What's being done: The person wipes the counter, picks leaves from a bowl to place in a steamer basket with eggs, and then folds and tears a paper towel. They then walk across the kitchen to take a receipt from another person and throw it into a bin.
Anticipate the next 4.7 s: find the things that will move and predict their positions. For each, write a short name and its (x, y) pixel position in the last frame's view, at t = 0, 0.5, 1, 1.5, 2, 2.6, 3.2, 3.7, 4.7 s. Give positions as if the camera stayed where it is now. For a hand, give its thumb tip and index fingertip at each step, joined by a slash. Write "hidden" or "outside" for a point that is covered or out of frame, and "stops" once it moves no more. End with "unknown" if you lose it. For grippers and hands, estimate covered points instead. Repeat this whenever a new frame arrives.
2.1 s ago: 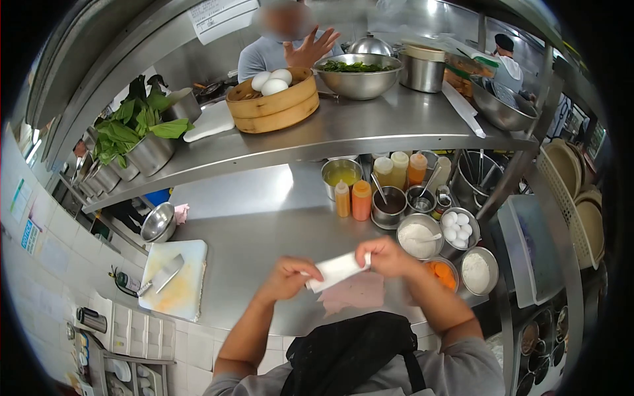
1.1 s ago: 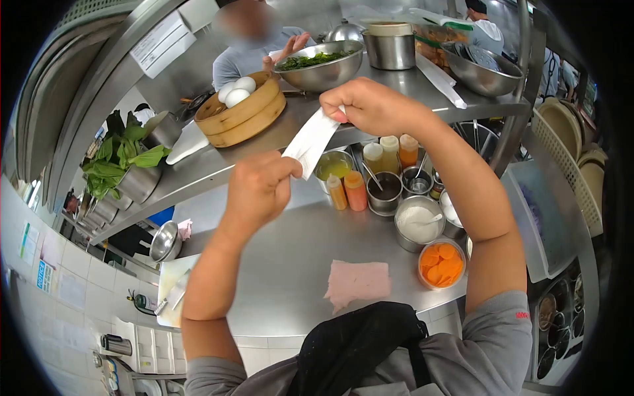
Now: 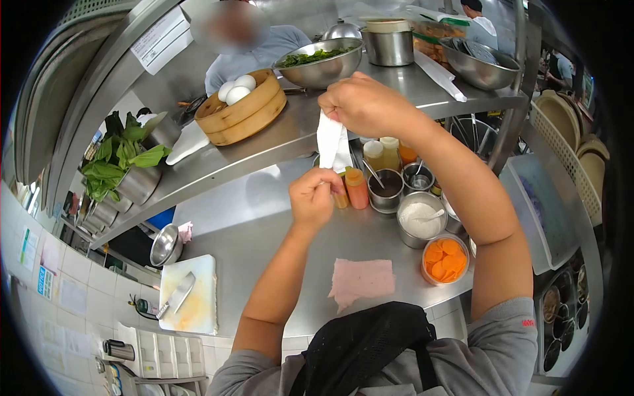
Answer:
white paper towel: (333, 142) (332, 145) (332, 134) (333, 135) (335, 137) (289, 153) (250, 164) (230, 163) (293, 302)
small white paper towel scrap: hidden hidden hidden hidden hidden hidden (288, 229) (292, 263) (248, 319)
left hand: (327, 178)/(338, 182) (312, 144)/(349, 154) (338, 141)/(343, 157) (335, 135)/(337, 133) (339, 142)/(337, 133) (280, 149)/(278, 140) (290, 224)/(297, 231) (291, 260)/(297, 259) (246, 313)/(248, 320)
right hand: (339, 110)/(345, 113) (338, 108)/(344, 109) (341, 112)/(345, 111) (334, 114)/(340, 117) (333, 114)/(335, 114) (284, 131)/(284, 131) (250, 145)/(243, 146) (233, 178)/(229, 157) (288, 300)/(294, 298)

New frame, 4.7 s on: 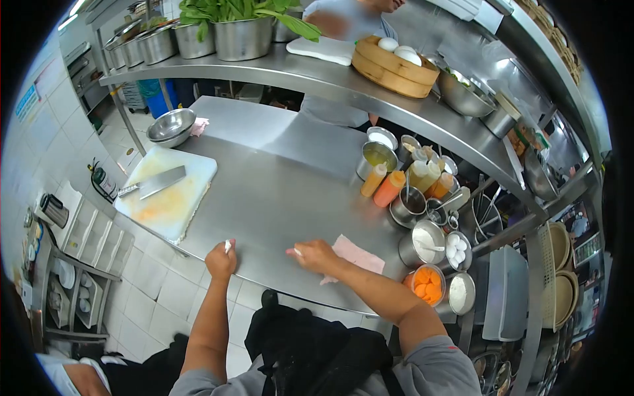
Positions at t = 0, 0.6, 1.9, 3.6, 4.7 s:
left hand: (231, 239)/(227, 247) (220, 237)/(218, 244) (204, 330)/(208, 330) (100, 395)/(99, 393) unknown
right hand: (294, 248)/(300, 249) (247, 248)/(252, 253) (230, 250)/(234, 249) (111, 353)/(119, 352) (109, 327)/(116, 329)

